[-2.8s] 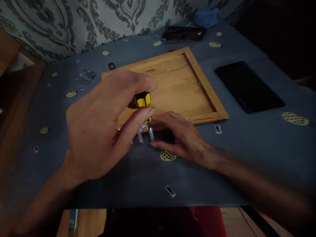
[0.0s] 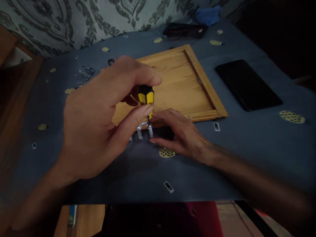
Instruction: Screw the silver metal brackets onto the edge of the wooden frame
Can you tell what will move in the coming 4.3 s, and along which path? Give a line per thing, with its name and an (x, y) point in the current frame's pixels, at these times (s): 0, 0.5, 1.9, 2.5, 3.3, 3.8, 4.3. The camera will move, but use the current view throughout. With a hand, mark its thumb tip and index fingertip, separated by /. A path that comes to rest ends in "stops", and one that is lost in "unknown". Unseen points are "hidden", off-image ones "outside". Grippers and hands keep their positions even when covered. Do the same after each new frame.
yellow and black screwdriver: (147, 101) (148, 103) (140, 97) (145, 102) (147, 102) (148, 102) (143, 99)
left hand: (146, 103)/(164, 80) (156, 100)/(166, 97) unknown

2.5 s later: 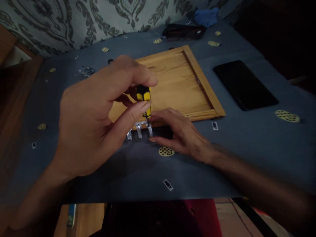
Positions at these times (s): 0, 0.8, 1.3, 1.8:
left hand: (143, 99)/(156, 94) (146, 101)/(155, 91) (144, 100)/(160, 91) (139, 92)/(150, 74)

